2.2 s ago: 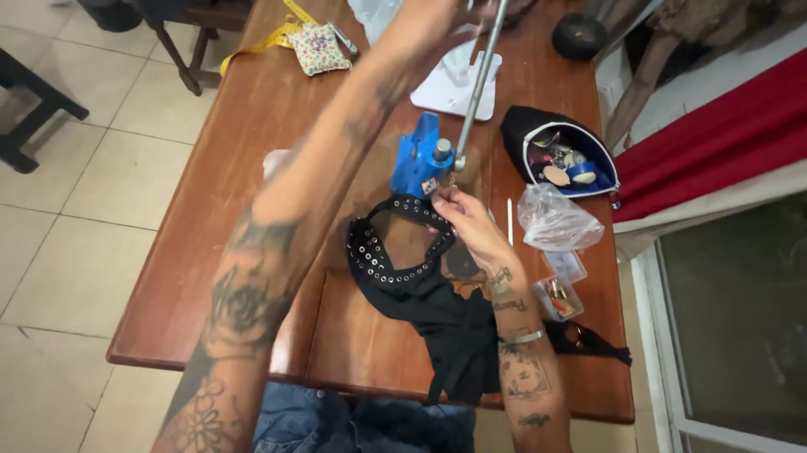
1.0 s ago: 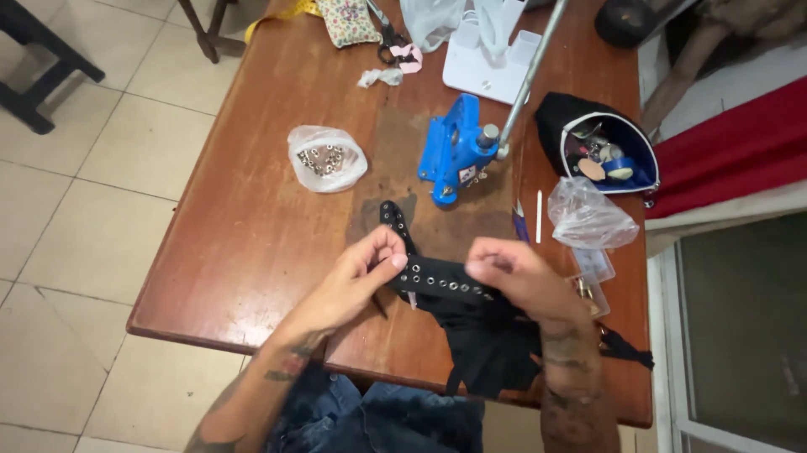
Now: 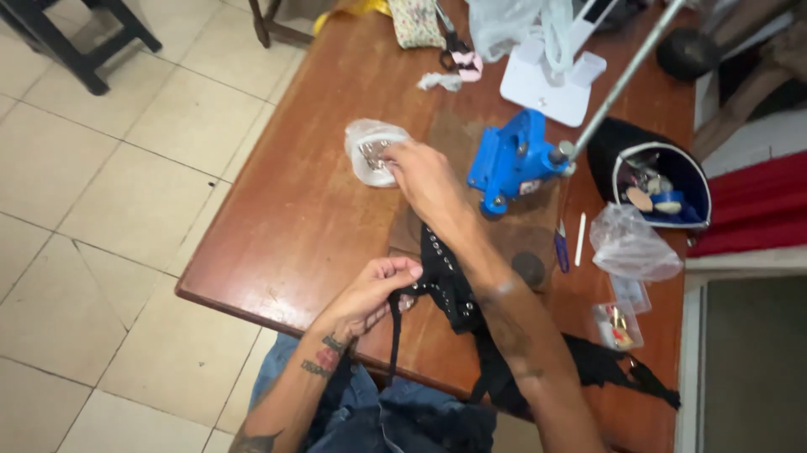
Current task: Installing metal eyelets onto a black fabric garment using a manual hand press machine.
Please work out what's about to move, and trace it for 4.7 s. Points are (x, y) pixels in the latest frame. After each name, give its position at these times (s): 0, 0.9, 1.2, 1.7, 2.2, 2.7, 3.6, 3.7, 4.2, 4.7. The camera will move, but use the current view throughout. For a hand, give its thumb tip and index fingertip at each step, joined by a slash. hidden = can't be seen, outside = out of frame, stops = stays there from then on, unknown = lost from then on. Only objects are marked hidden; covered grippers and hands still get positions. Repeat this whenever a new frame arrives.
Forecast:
black fabric garment with eyelets: (469, 317) (481, 319) (498, 327) (499, 326) (499, 327) (499, 328) (506, 330) (507, 330) (499, 325) (497, 327)
small metal eyelet: hidden (458, 231) (527, 213) (501, 204) (495, 207) (499, 206) (499, 206) (499, 206) hidden hidden
left hand: (421, 272)/(422, 279) (422, 276)/(423, 282) (420, 275)/(421, 280) (422, 274)/(424, 279) (423, 273)/(424, 280) (439, 275)/(438, 282) (495, 218)/(491, 235) (493, 218)/(489, 232) (492, 190)/(485, 202) (490, 189)/(477, 199)
right hand: (390, 172)/(384, 161) (458, 233)/(469, 216) (528, 220)/(534, 209) (504, 203)/(516, 203) (496, 205)/(504, 200) (513, 215)/(549, 205) (510, 232)/(495, 234) (509, 230)/(499, 231) (510, 195)/(509, 202) (507, 191)/(505, 201)

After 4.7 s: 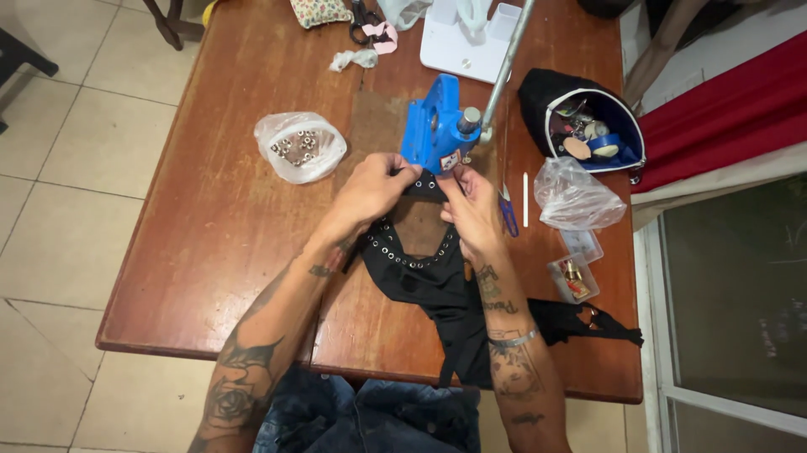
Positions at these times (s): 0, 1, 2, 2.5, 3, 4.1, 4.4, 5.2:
black fabric garment with eyelets: (451, 308) (449, 302) (443, 299) (444, 299) (450, 299) (446, 292) stops
left hand: (421, 168)/(412, 179) (431, 188)/(430, 175) (429, 186)/(429, 174) stops
right hand: (436, 168)/(438, 178) (441, 176)/(447, 177) (485, 147)/(497, 136) (491, 143)/(500, 140) (487, 146)/(489, 143) (436, 180)/(453, 180) stops

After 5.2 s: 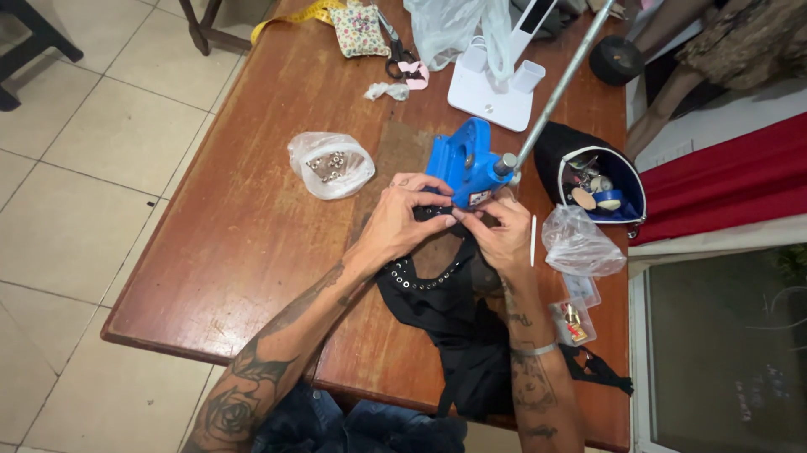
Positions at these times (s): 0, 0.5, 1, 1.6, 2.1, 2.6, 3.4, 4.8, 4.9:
black fabric garment with eyelets: (454, 320) (459, 326) (469, 334) (412, 300) (474, 367) (459, 328) (462, 324) (426, 314) (422, 314)
metal lever of blue hand press: (565, 78) (565, 78) (624, 165) (538, 295) (614, 250) (564, 81) (571, 85) stops
left hand: (451, 223)/(455, 203) (461, 215)/(453, 162) outside/(799, 62) outside/(515, 425) (693, 304)/(656, 336) outside (452, 199)/(432, 207) (390, 305)/(385, 303) (388, 304)/(384, 302)
right hand: (457, 212)/(472, 216) (456, 213)/(472, 214) (454, 209)/(461, 200) (453, 214)/(475, 203) (469, 209)/(473, 190) (461, 221)/(463, 210) (462, 209)/(465, 200) (332, 171)/(332, 163) (336, 172)/(333, 165)

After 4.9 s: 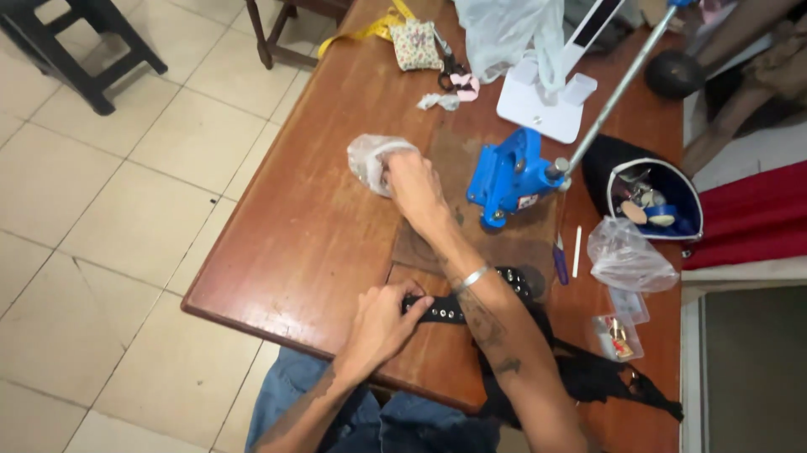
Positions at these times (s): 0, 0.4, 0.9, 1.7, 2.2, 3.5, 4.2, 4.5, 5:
black fabric garment with eyelets: (460, 312) (461, 311) (492, 324) (507, 335) (514, 348) (512, 334) stops
left hand: (428, 300)/(424, 298) (426, 298)/(423, 299) (425, 296)/(423, 303) (431, 291)/(433, 294) (480, 264)/(477, 275) (490, 215)/(485, 226) (487, 203)/(481, 218) stops
right hand: (384, 175)/(382, 169) (381, 175)/(374, 170) (502, 228)/(511, 225) (529, 233)/(526, 226) (497, 271)/(488, 278) (512, 223)/(509, 223) (509, 211)/(510, 210) (512, 205)/(513, 206) (510, 212)/(512, 211)

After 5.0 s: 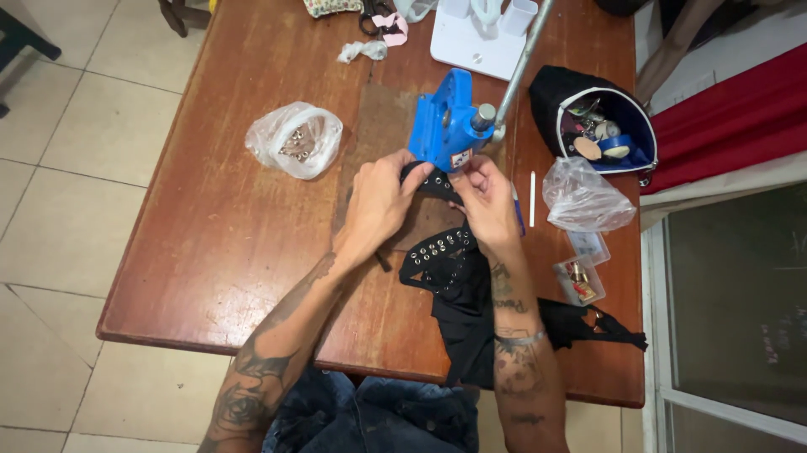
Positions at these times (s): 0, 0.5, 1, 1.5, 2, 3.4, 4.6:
left hand: (427, 165)/(419, 179) (424, 168)/(409, 166) (440, 181)/(440, 168) (439, 179)/(438, 169) (438, 181)/(436, 168) stops
right hand: (452, 171)/(456, 168) (444, 173)/(453, 166) (447, 175)/(454, 168) (477, 154)/(498, 144) (501, 146)/(509, 143) (442, 174)/(444, 175) (439, 182)/(447, 173)

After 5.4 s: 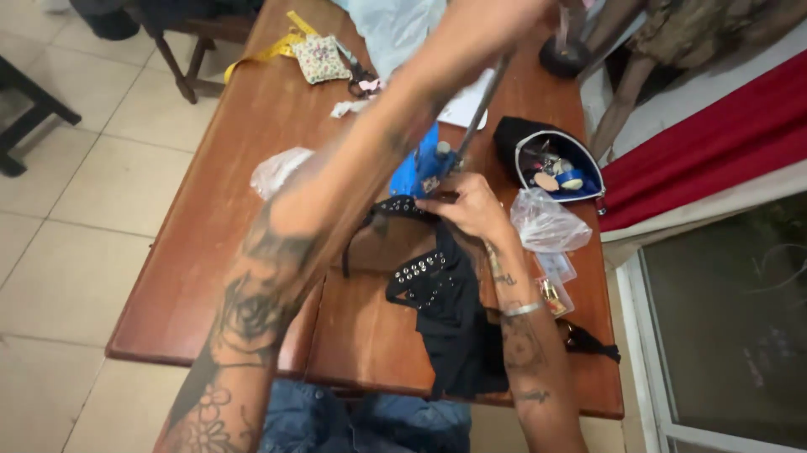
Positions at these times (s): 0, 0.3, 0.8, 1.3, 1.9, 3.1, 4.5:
black fabric garment with eyelets: (451, 315) (463, 361) (468, 317) (450, 323) (446, 316) stops
metal lever of blue hand press: (487, 96) (459, 223) (445, 237) (482, 87) (474, 77) stops
left hand: (571, 4)/(551, 72) (494, 320)/(476, 325) (444, 366)/(446, 362) outside (393, 194)/(391, 197) (378, 282)/(367, 270) (367, 263)/(372, 267)
right hand: (417, 203)/(420, 198) (416, 208)/(418, 190) (417, 210)/(419, 193) (428, 207)/(424, 209) (415, 193)/(416, 187) (289, 187)/(281, 178) (411, 210)/(414, 212)

